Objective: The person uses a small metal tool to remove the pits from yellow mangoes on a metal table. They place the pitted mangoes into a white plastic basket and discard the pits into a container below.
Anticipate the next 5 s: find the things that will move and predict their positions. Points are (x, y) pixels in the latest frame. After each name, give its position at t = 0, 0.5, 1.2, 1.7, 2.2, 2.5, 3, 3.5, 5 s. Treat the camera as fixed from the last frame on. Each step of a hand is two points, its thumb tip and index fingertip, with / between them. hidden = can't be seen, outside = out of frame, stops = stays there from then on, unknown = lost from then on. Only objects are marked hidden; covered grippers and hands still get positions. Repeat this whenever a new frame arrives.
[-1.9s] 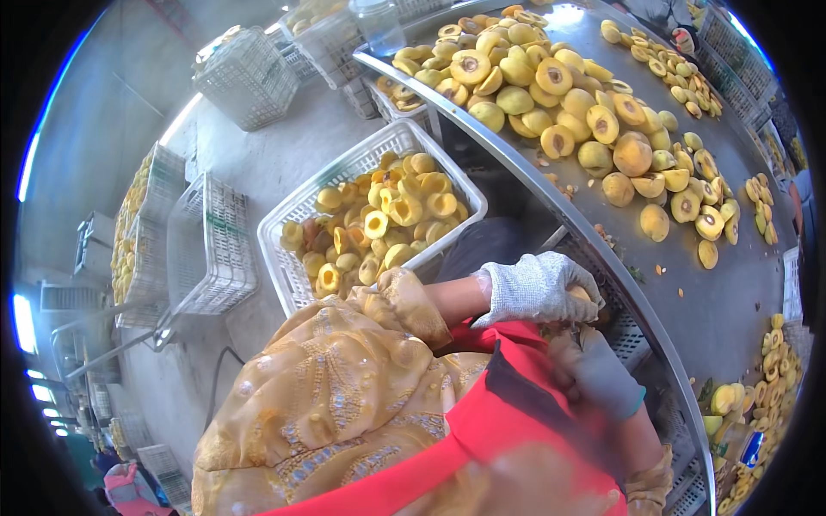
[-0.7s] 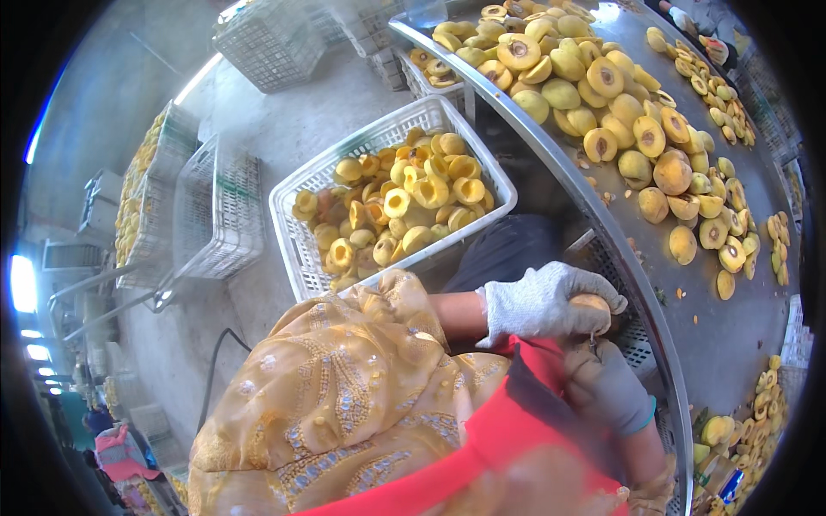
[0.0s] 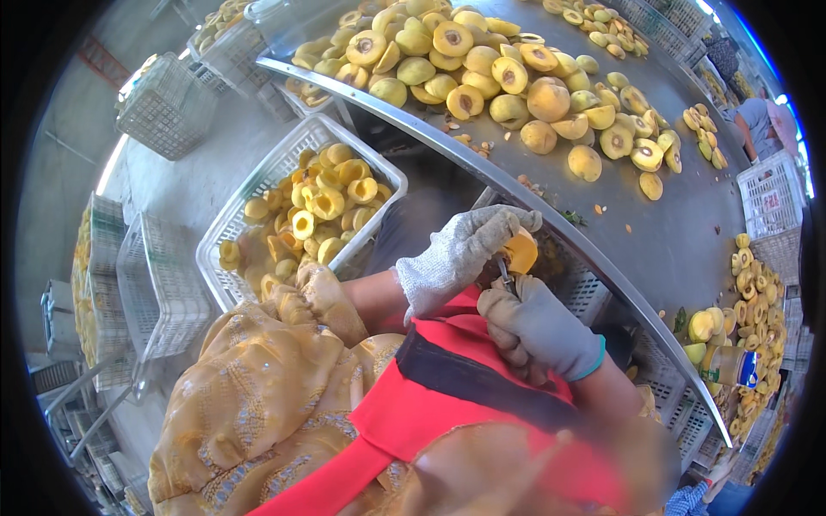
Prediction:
small metal pitting tool: (506, 273) (546, 298) (615, 225) (620, 223) (625, 227) (630, 227) (632, 225) (627, 236) (619, 256)
yellow fruit half: (519, 250) (448, 212) hidden hidden hidden hidden hidden hidden hidden
left hand: (518, 220)/(532, 219) (415, 174)/(448, 174) (365, 212)/(365, 196) (274, 224)/(269, 226) (301, 296)/(284, 279) (302, 305)/(295, 292) (238, 298)/(228, 286) (289, 255)/(282, 260) (343, 184)/(346, 163)
right hand: (489, 305)/(496, 319) (543, 306)/(548, 307) (603, 229)/(605, 232) (606, 227)/(606, 234) (610, 230)/(610, 235) (615, 232)/(614, 234) (617, 229)/(619, 233) (609, 236)/(610, 240) (598, 253)/(598, 254)

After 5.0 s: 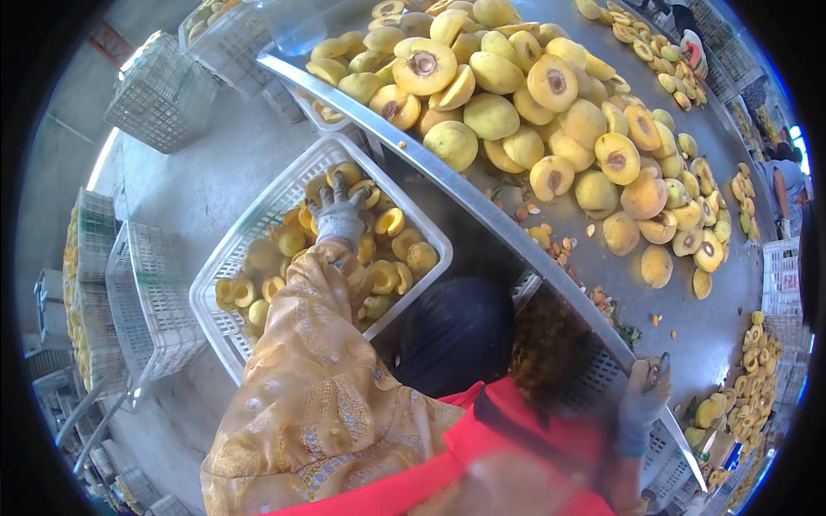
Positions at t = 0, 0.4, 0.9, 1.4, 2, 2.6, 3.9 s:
small metal pitting tool: (661, 369) (656, 362) (637, 352) (675, 373) (632, 381) (620, 401) (645, 382)
yellow fruit half: (617, 157) (617, 157) (642, 231) (656, 327) (641, 388) (640, 389) hidden
yellow fruit half: (552, 178) (552, 178) (552, 178) (552, 178) (552, 178) (552, 178) (647, 329)
left hand: (361, 220)/(365, 193) (352, 190)/(336, 171) (620, 182)/(648, 149) (669, 322)/(660, 279) (651, 352)/(655, 331) (650, 365)/(651, 343) (648, 328)/(651, 277)
right hand: (643, 362)/(642, 362) (641, 356)/(640, 358) (626, 355)/(635, 359) (654, 376)/(649, 374) (613, 396)/(612, 384) (592, 410)/(585, 433) (615, 404)/(615, 409)

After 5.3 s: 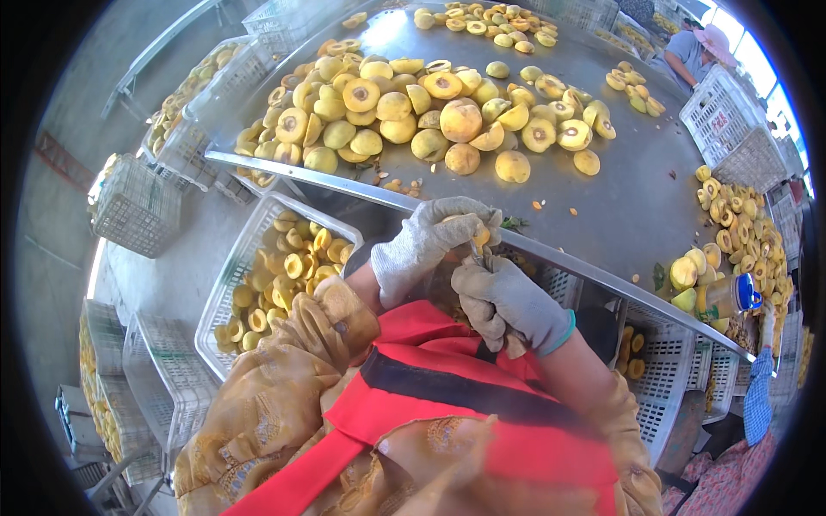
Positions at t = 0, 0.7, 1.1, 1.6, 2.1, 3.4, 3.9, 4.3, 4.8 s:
small metal pitting tool: (487, 257) (491, 291) (505, 287) (509, 268) (476, 223) (471, 254) (482, 254) (506, 276) (508, 269)
yellow fruit half: (475, 235) (403, 229) hidden hidden hidden hidden hidden hidden hidden
yellow fruit half: hidden hidden hidden (364, 136) (445, 214) (460, 216) (481, 231) (384, 233) hidden
left hand: (477, 222)/(490, 215) (406, 215)/(415, 207) (366, 146)/(370, 134) (372, 152)/(369, 132) (414, 203)/(447, 174) (476, 219)/(477, 199) (472, 214)/(497, 213) (359, 197)/(395, 201) (362, 172)/(355, 161)
right hand: (458, 279)/(476, 289) (490, 315)/(501, 327) (498, 313)/(506, 321) (497, 292)/(503, 301) (461, 251)/(463, 253) (452, 263)/(456, 277) (475, 274)/(488, 289) (507, 296)/(518, 313) (504, 291)/(509, 303)

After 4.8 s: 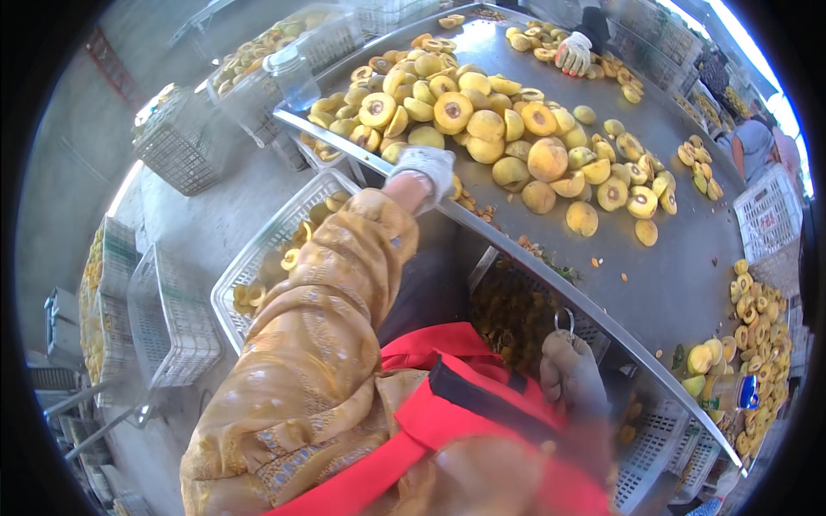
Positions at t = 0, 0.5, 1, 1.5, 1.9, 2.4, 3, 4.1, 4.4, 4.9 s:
small metal pitting tool: (564, 324) (526, 305) (514, 313) (534, 340) (558, 343) (584, 314) (553, 289) (565, 306) (552, 306) (542, 321)
yellow fruit half: (453, 187) (520, 289) (502, 289) (461, 288) hidden hidden hidden hidden hidden hidden
greenish-yellow fruit half: (395, 152) (395, 152) (395, 152) (395, 152) (419, 160) (465, 176) (526, 263) (558, 290) (561, 284) (550, 285)
left hand: (448, 180)/(443, 166) (509, 283)/(531, 268) (494, 273)/(514, 259) (465, 307)/(476, 288) (419, 161)/(405, 146) (440, 167)/(477, 161) (525, 288)/(536, 233) (559, 272)/(571, 253) (566, 289)/(570, 258) (566, 302)/(568, 262)
right hand: (554, 343)/(555, 356) (507, 328)/(513, 330) (499, 330)/(504, 328) (530, 367)/(539, 377) (549, 366)/(552, 374) (569, 338)/(564, 343) (534, 310)/(527, 317) (545, 329)/(545, 320) (532, 330)/(535, 310) (527, 326)/(521, 319)

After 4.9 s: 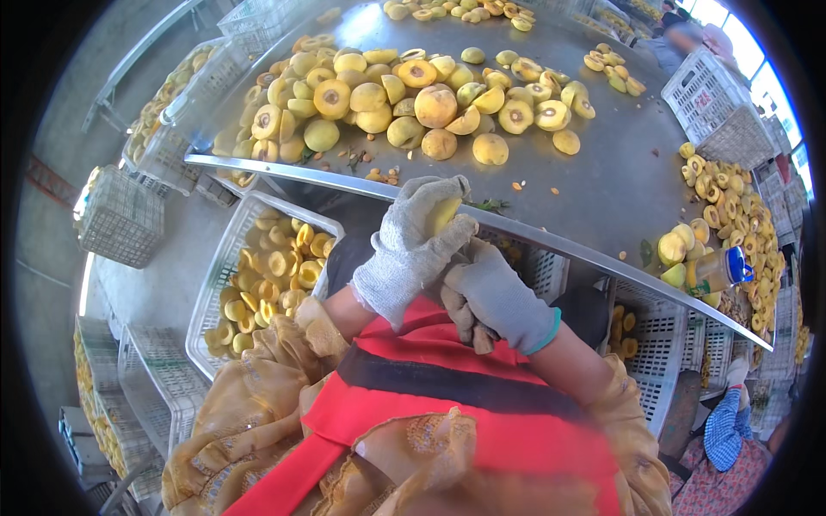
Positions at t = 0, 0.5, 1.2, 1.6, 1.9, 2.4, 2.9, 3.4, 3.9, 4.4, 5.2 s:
small metal pitting tool: (461, 255) (464, 258) (505, 265) (522, 269) (519, 262) (509, 252) (490, 196) (467, 234) (460, 252) (465, 262) (463, 266)
greenish-yellow fruit half: (443, 215) (462, 242) (467, 236) hidden hidden hidden hidden hidden hidden hidden hidden
yellow fruit half: hidden hidden hidden hidden hidden (344, 140) (441, 228) (438, 216) (441, 215) (454, 222) (458, 240)
left hand: (471, 226)/(460, 188) (471, 225)/(476, 217) (462, 202)/(482, 196) (301, 226)/(296, 204) (299, 141)/(282, 107) (358, 158)/(348, 124) (440, 222)/(456, 193) (437, 210)/(438, 177) (462, 230)/(455, 187) (472, 236)/(470, 196) (471, 233)/(478, 223)
right hand: (445, 265)/(441, 262) (442, 278)/(452, 290) (463, 278)/(469, 292) (517, 291)/(521, 303) (510, 285)/(516, 295) (499, 272)/(501, 286) (475, 216)/(467, 235) (455, 256)/(454, 253) (438, 268)/(438, 264) (447, 279)/(440, 268) (449, 301)/(457, 308)

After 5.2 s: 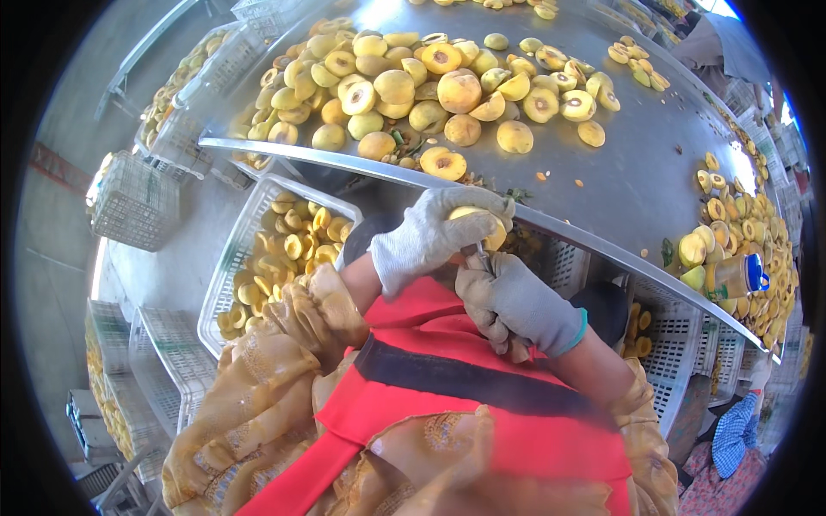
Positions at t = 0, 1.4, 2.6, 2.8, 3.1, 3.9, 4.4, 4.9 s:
small metal pitting tool: (484, 257) (521, 248) (518, 227) (496, 237) (486, 242) (480, 245) (480, 256) (474, 252)
orange-yellow fruit half: (377, 146) (445, 147) (462, 226) (458, 223) (453, 224) (463, 206) (478, 238) (472, 232)
yellow fruit half with pit: (443, 164) (479, 166) stops
left hand: (493, 222)/(500, 211) (456, 148)/(463, 136) (475, 261)/(484, 200) (451, 228)/(476, 198) (439, 202)/(470, 200) (492, 203)/(489, 197) (500, 229)/(516, 224) (457, 194)/(480, 192)
right hand: (468, 292)/(476, 300) (514, 274)/(510, 285) (507, 247)/(514, 248) (498, 255)/(508, 253) (480, 262)/(490, 257) (461, 270)/(457, 264) (478, 281)/(487, 288) (480, 275)/(484, 290)

